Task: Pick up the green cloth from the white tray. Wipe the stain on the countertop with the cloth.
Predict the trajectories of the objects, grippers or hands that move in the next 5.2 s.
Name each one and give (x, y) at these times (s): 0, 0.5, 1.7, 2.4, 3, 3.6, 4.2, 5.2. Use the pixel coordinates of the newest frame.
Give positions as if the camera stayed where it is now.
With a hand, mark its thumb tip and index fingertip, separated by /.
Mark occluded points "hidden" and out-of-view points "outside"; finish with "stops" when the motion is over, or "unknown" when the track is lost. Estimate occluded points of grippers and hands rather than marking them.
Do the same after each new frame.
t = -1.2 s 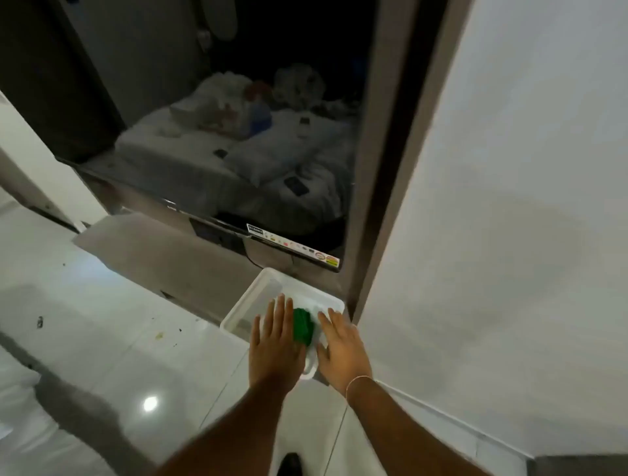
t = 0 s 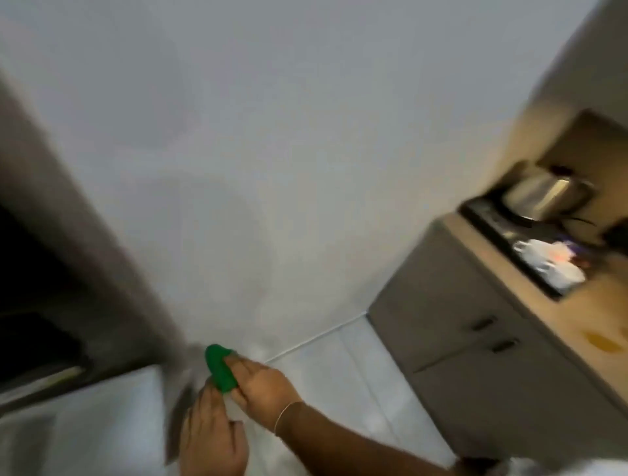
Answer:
green cloth: (221, 367) outside (601, 356) outside outside outside (580, 318) (575, 317)
left hand: (243, 426)/(229, 393) (504, 340)/(511, 309) (539, 341)/(549, 304) (564, 345)/(573, 314) (560, 352)/(572, 316) (557, 350)/(564, 311) (545, 340)/(546, 298) (543, 323)/(544, 297)
right hand: (232, 383)/(233, 351) (623, 398)/outside (585, 377)/(601, 347) outside outside outside (563, 331)/(570, 307) (551, 326)/(562, 305)

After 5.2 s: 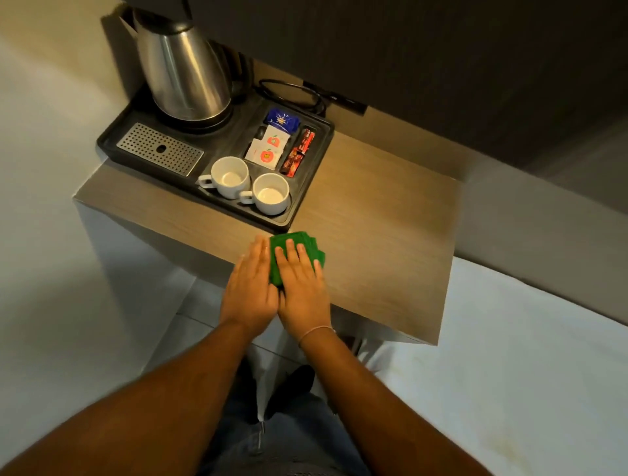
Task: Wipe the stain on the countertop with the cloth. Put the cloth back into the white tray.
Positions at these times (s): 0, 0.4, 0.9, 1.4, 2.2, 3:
green cloth: (295, 256) (445, 203) (435, 296) (369, 172) (234, 264) outside
left hand: (271, 284)/(264, 240) (290, 289)/(281, 244) (302, 275)/(287, 243) (297, 286)/(288, 245) (187, 281)/(162, 244) outside
right hand: (278, 284)/(279, 246) (437, 220)/(450, 192) (425, 326)/(431, 288) (362, 192)/(359, 160) (242, 297)/(228, 258) outside

